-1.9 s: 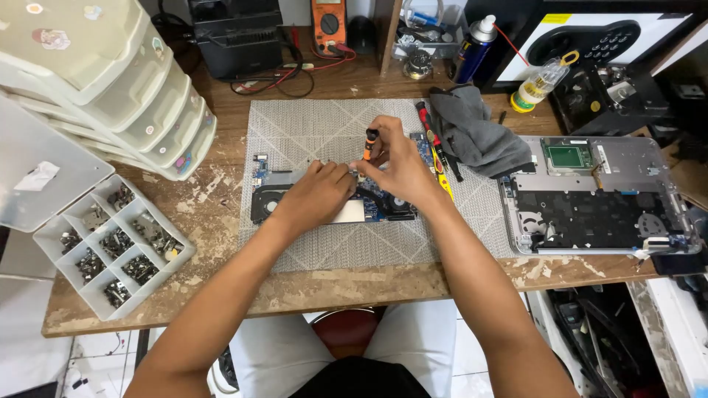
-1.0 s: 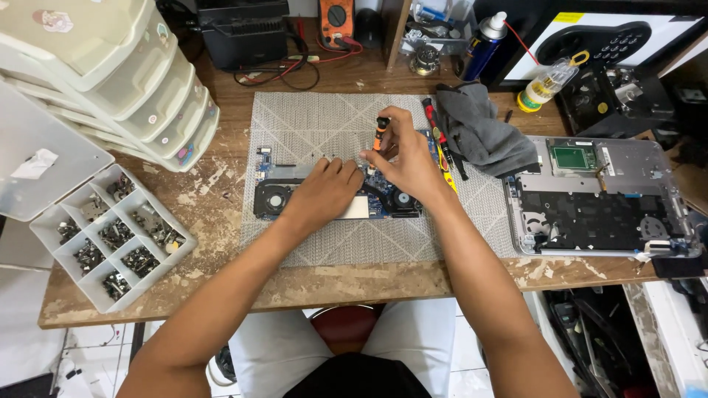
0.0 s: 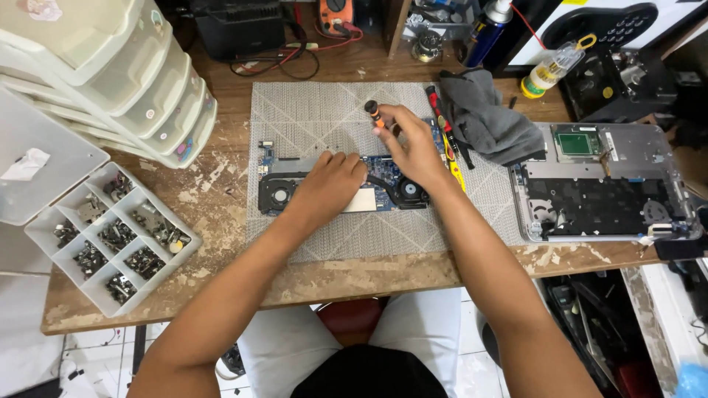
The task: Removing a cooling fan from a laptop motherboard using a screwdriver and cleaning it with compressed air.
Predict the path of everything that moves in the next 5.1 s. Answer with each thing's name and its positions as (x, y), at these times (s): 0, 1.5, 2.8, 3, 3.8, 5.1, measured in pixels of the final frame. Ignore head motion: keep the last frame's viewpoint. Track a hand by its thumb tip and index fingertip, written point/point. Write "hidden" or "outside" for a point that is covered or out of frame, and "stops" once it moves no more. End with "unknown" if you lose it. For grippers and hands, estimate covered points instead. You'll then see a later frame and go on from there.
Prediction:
orange and black screwdriver: (379, 123) (399, 115) (368, 145) (382, 139) (379, 153) (376, 153)
left hand: (346, 179)/(356, 174) (315, 152)/(323, 151) (346, 180)/(347, 171) (351, 180)/(351, 173) (351, 187)/(354, 180) (350, 189)/(353, 187)
right hand: (375, 129)/(371, 112) (395, 119)/(425, 78) (362, 150)/(372, 122) (374, 147)/(390, 115) (369, 164)/(389, 136) (361, 166)/(390, 137)

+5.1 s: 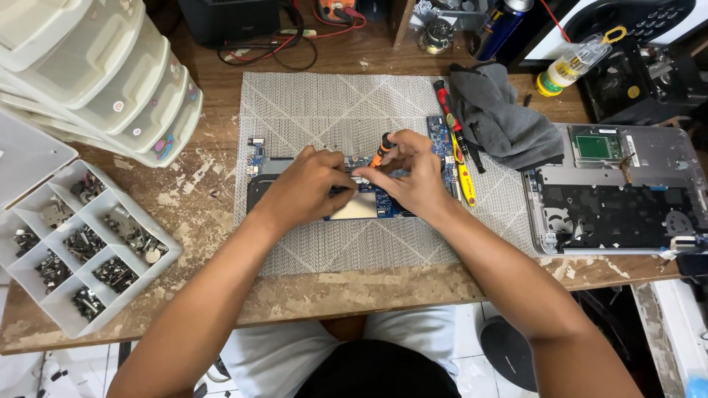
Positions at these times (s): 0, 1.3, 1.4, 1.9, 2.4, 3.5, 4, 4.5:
orange and black screwdriver: (379, 156) (380, 152) (390, 142) (410, 125) (411, 120) stops
left hand: (350, 196)/(352, 193) (353, 196)/(355, 197) (354, 196)/(356, 196) (361, 177)/(361, 167) (354, 164)/(358, 162) (297, 152)/(298, 149) (297, 152)/(296, 154) (322, 174)/(319, 166)
right hand: (363, 170)/(395, 138) (371, 172)/(383, 126) (380, 161)/(408, 111) (396, 140)/(443, 90) (397, 134)/(445, 88) (393, 139)/(441, 94) (396, 137)/(444, 92) (408, 129)/(445, 81)

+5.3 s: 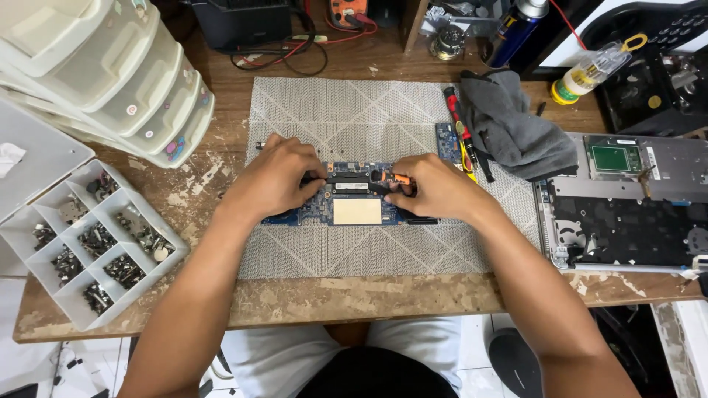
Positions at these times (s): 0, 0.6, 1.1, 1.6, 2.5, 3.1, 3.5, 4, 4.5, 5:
orange and black screwdriver: (397, 179) (390, 182) (390, 182) (389, 186) (390, 188) (390, 187) (391, 185) (408, 176) (411, 169) (416, 172)
left hand: (323, 186)/(322, 183) (324, 189)/(325, 180) (328, 188)/(330, 182) (322, 183)/(327, 181) (290, 206)/(291, 198) (290, 204)/(288, 200) (295, 197)/(294, 187) (325, 188)/(324, 189) (321, 190)/(321, 194) (325, 195)/(324, 191)
right hand: (392, 197)/(396, 192) (392, 203)/(397, 196) (393, 204)/(398, 192) (386, 198)/(390, 194) (387, 200)/(388, 191) (386, 202)/(383, 195) (387, 200)/(388, 190) (400, 186)/(393, 184) (412, 191)/(413, 189) (420, 187)/(415, 188)

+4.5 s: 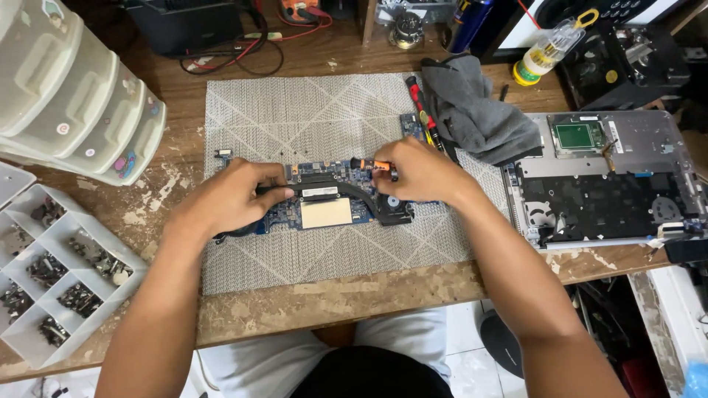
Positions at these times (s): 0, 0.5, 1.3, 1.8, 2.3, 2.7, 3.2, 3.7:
orange and black screwdriver: (378, 165) (384, 167) (390, 170) (388, 168) (388, 154) (392, 154) (389, 153) (394, 144)
blue laptop motherboard: (322, 197) (322, 196) (330, 187) (331, 186) (341, 183) (331, 184) (330, 184) (323, 166)
black dual-fan heatsink assembly: (319, 190) (318, 195) (326, 197) (325, 196) (329, 193) (320, 197) (315, 203) (314, 207)
left hand: (286, 195)/(287, 199) (290, 201)/(289, 196) (365, 209)/(369, 190) (365, 201)/(367, 190) (342, 208)/(348, 186) (317, 210)/(317, 193) (310, 214)/(312, 194) (313, 224)/(310, 198)
right hand: (381, 187)/(383, 185) (389, 182)/(384, 183) (386, 189)/(375, 182) (387, 189)/(382, 185) (385, 180)/(386, 162) (389, 183)/(384, 158) (387, 184)/(377, 154) (387, 165)/(376, 133)

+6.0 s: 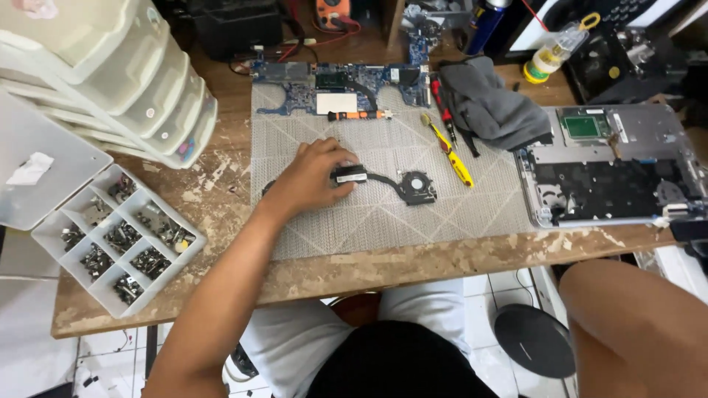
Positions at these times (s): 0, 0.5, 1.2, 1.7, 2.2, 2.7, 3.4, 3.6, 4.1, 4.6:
black dual-fan heatsink assembly: (351, 175) (351, 174) (352, 179) (348, 180) (329, 173) (309, 173) stops
yellow toothbrush: (450, 154) (450, 154) (450, 154) (452, 160) (447, 161) (420, 152) (395, 180) (407, 181) (415, 179) (413, 156)
left hand: (348, 187)/(358, 164) (349, 186)/(358, 161) (357, 193)/(361, 152) (351, 194)/(356, 170) (332, 189)/(337, 166) (312, 190)/(316, 166) (369, 207)/(366, 167) stops

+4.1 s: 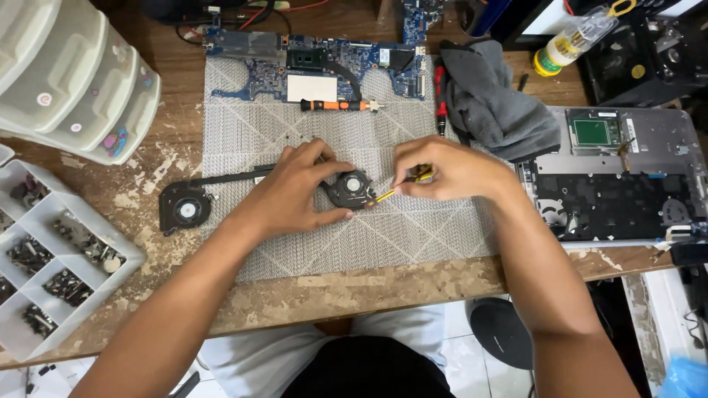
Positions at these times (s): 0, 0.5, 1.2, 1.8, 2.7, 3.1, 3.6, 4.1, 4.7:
yellow toothbrush: (402, 186) (401, 157) (397, 173) (398, 171) (388, 168) (389, 179) (434, 157) stops
right hand: (403, 193)/(396, 193) (400, 162)/(398, 163) (399, 177)/(396, 176) (401, 175)/(399, 174) (392, 171)/(389, 175) (393, 183)/(393, 186) (428, 126)/(434, 115) (436, 122)/(448, 102) (442, 110)/(450, 92)

